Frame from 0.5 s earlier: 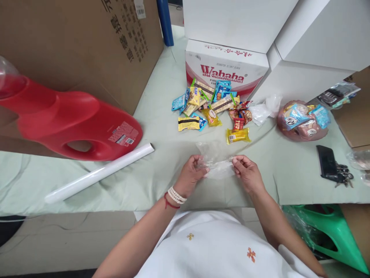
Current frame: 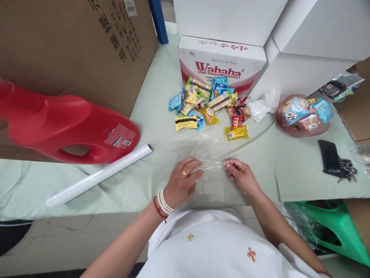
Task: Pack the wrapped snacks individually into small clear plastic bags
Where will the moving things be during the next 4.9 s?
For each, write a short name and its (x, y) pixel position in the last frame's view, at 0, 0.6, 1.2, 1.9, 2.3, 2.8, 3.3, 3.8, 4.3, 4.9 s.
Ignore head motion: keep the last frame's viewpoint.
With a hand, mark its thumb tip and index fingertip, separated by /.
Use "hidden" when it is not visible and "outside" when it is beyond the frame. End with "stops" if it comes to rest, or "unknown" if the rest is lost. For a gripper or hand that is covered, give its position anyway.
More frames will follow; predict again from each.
clear plastic wrap sheet: (210, 164) (218, 166) (216, 158) (213, 155) (213, 167) (204, 172) (196, 162) (195, 160) (198, 159) (186, 161)
yellow wrapped cake snack: (209, 115) (209, 115) (209, 115) (209, 115) (209, 115) (199, 150) (197, 165) (197, 165) (202, 165) (192, 164)
left hand: (194, 174)/(205, 172) (199, 157)/(195, 162) (188, 165)/(198, 156) (194, 152)/(198, 153) (192, 181)/(198, 156) (187, 179)/(190, 154) (162, 183)/(176, 173) (165, 164)/(161, 168) (193, 167)/(202, 160) (192, 169)/(195, 172)
right hand: (226, 164)/(225, 165) (240, 158)/(240, 161) (238, 155)/(239, 158) (202, 186)/(195, 185) (214, 127)/(213, 124) (210, 157)/(202, 143) (210, 209)/(205, 179) (220, 156)/(214, 154) (209, 141)/(209, 129) (200, 173)/(195, 172)

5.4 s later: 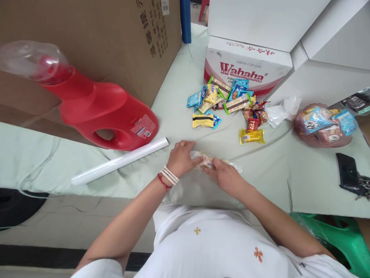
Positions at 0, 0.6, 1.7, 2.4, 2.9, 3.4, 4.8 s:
clear plastic wrap sheet: (208, 163) (218, 163) outside (352, 107) (337, 103) stops
yellow wrapped cake snack: (207, 163) (218, 164) outside (348, 109) (335, 104) stops
clear plastic wrap sheet: hidden hidden hidden hidden hidden (279, 111) (258, 136)
left hand: (199, 150)/(194, 147) (210, 160)/(208, 155) (198, 176)/(198, 171) (197, 178)/(199, 176) (196, 176)/(198, 175) (193, 176)/(196, 176) (224, 156)/(218, 152)
right hand: (210, 174)/(202, 170) (230, 163)/(231, 154) outside unknown

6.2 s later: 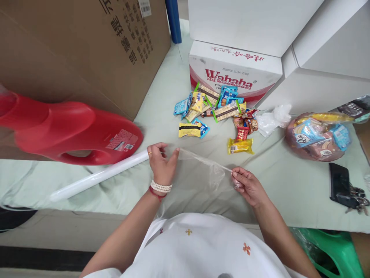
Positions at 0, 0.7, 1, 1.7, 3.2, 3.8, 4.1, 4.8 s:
clear plastic wrap sheet: (209, 167) (214, 176) (202, 178) (222, 182) (205, 182) (206, 178) (206, 178) (199, 174)
yellow wrapped snack with barcode: (240, 146) (240, 146) (240, 146) (240, 146) (240, 146) (240, 146) (206, 164) (205, 169)
left hand: (178, 149)/(171, 151) (204, 166)/(200, 177) (182, 169)/(184, 177) (205, 160)/(202, 162) (186, 184)/(183, 165) (186, 180)/(184, 160) (186, 180)/(184, 159) (171, 208)/(178, 201)
right hand: (232, 173)/(233, 175) (230, 182)/(231, 172) (224, 164)/(223, 167) (241, 164)/(241, 168) (222, 154)/(223, 149) (233, 139)/(232, 134) (210, 171)/(205, 159) (229, 201)/(223, 199)

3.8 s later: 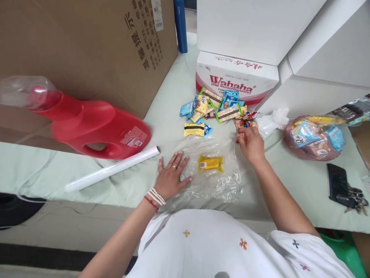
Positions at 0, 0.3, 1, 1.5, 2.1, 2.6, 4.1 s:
clear plastic wrap sheet: (213, 171) (213, 171) (204, 168) (201, 157) (197, 162) (202, 169) (234, 161)
yellow wrapped snack with barcode: (211, 164) (209, 162) (208, 165) (208, 165) (205, 165) (207, 166) (233, 163)
left hand: (191, 176)/(189, 157) (190, 176)/(189, 156) (176, 201)/(183, 195) (163, 152)/(163, 143) (204, 175)/(212, 170) (173, 165)/(172, 159) (230, 183)/(232, 161)
right hand: (235, 138)/(235, 133) (213, 167)/(209, 156) (231, 196)/(226, 193) (229, 148)/(226, 145) (211, 163)/(203, 164) (215, 173)/(203, 173) (241, 167)/(236, 158)

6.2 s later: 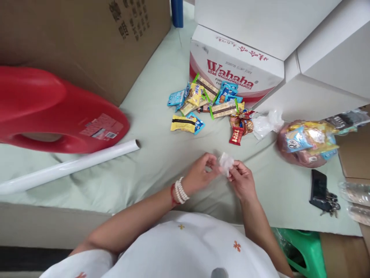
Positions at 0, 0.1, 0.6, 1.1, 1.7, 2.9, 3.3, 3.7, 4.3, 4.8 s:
clear plastic wrap sheet: (226, 163) (221, 164) (213, 159) (214, 153) (223, 159) (228, 172) (221, 161) (210, 157) (202, 173) (207, 171)
left hand: (222, 167)/(217, 165) (225, 166)/(219, 166) (202, 159)/(200, 161) (191, 156)/(186, 159) (217, 156)/(211, 156) (229, 160)/(221, 167) (218, 158)/(216, 167) (186, 143)/(186, 150) (185, 174)/(184, 163) (173, 149)/(177, 156)
right hand: (230, 166)/(228, 165) (225, 168)/(223, 167) (237, 159)/(236, 160) (225, 164)/(225, 165) (232, 173)/(231, 173) (238, 162)/(235, 162) (229, 159)/(230, 147) (232, 175)/(227, 172) (209, 182)/(208, 174) (237, 159)/(237, 160)

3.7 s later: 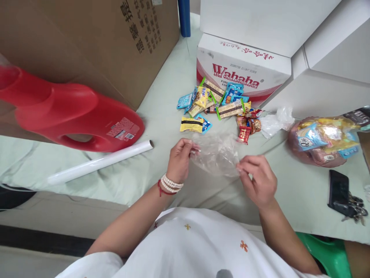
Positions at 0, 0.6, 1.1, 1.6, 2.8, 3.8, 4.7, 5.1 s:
clear plastic wrap sheet: (216, 154) (210, 171) (214, 169) (222, 174) (225, 164) (213, 174) stops
beige snack bar with green ends: (230, 109) (230, 109) (230, 109) (230, 109) (230, 109) (226, 111) (226, 106) (209, 107)
left hand: (194, 142)/(194, 148) (193, 171)/(192, 160) (183, 148)/(186, 155) (182, 164)/(188, 157) (212, 140)/(213, 143) unknown
right hand: (238, 172)/(233, 168) (217, 179)/(216, 172) (244, 158)/(244, 158) (255, 163)/(252, 160) (214, 167)/(204, 154) (234, 112)/(226, 102) (219, 108)/(225, 105) (205, 111)/(210, 107)

